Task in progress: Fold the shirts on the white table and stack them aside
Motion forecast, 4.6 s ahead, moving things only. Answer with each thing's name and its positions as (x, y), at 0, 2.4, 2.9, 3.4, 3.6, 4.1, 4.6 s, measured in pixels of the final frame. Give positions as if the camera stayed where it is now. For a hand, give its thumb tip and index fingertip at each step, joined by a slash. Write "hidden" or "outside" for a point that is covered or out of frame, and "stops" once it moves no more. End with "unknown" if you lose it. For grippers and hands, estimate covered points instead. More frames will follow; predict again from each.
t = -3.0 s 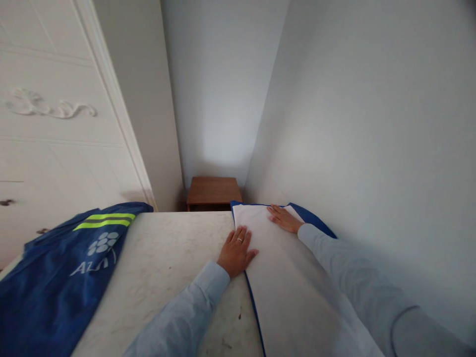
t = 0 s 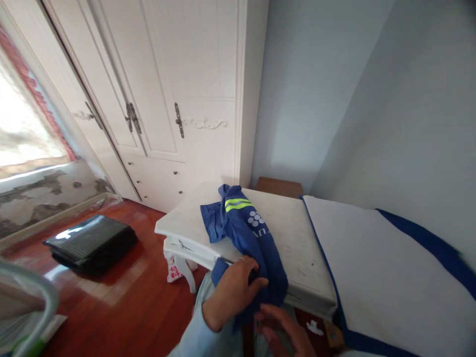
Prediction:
blue work shirt with reflective stripes: (253, 250) (236, 271) (249, 234) (243, 239) (243, 240) (239, 239) (238, 238)
left hand: (264, 277)/(261, 273) (203, 269)/(209, 261) (177, 201)/(179, 201) (193, 201)/(184, 191) (205, 204)/(202, 196) (192, 202)/(183, 207) (212, 201)/(207, 196)
right hand: (266, 326)/(258, 306) (283, 271)/(271, 254) (346, 189)/(352, 188) unknown

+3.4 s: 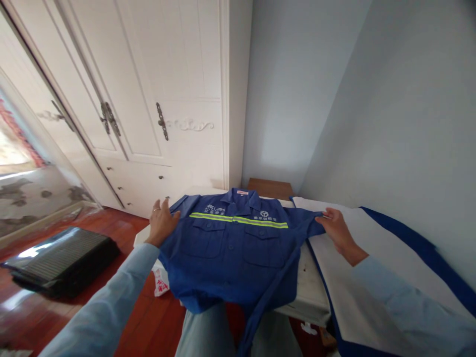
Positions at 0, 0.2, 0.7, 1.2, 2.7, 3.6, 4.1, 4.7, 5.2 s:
blue work shirt with reflective stripes: (233, 248) (233, 249) (229, 248) (227, 247) (222, 242) (221, 246) (220, 245) (222, 249) (222, 249)
left hand: (178, 210)/(167, 200) (191, 213)/(188, 204) (177, 211)/(167, 217) (199, 209)/(194, 203) (227, 212)/(222, 202) unknown

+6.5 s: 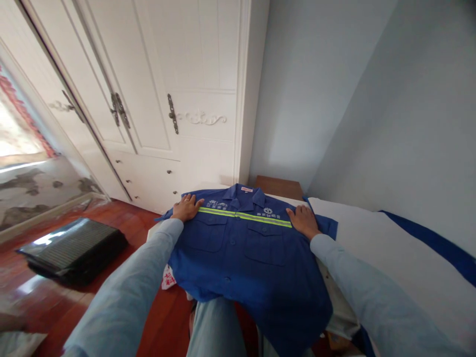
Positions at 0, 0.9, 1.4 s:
left hand: (202, 200)/(196, 197) (207, 195)/(206, 192) (217, 201)/(217, 197)

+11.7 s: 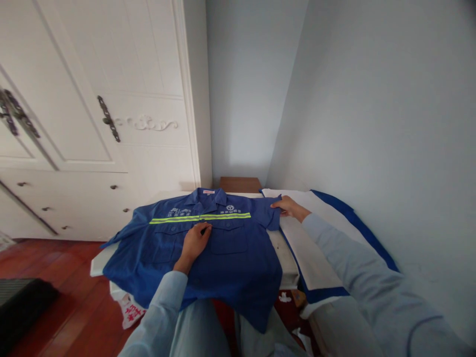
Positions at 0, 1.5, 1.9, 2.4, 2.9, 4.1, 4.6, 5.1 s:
left hand: (210, 227)/(213, 228) (210, 228)/(214, 228) (211, 228)/(214, 228) (211, 229)/(216, 229) (222, 237)/(223, 228) unknown
right hand: (267, 204)/(271, 202) (232, 213)/(233, 201) (243, 229)/(239, 217) (246, 236)/(242, 223) (224, 225)/(225, 218) (203, 223)/(204, 215) stops

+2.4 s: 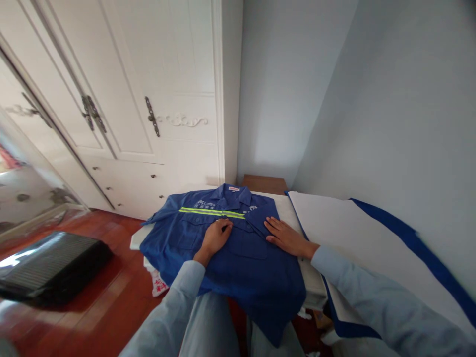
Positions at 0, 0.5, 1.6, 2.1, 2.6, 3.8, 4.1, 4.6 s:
left hand: (230, 225)/(235, 226) (241, 235)/(243, 227) unknown
right hand: (266, 238)/(263, 224) (243, 223)/(245, 216) (223, 218)/(225, 210) (224, 218)/(224, 211) (224, 218)/(224, 211) (224, 218)/(223, 211) (224, 218)/(225, 211) (225, 214)/(225, 208)

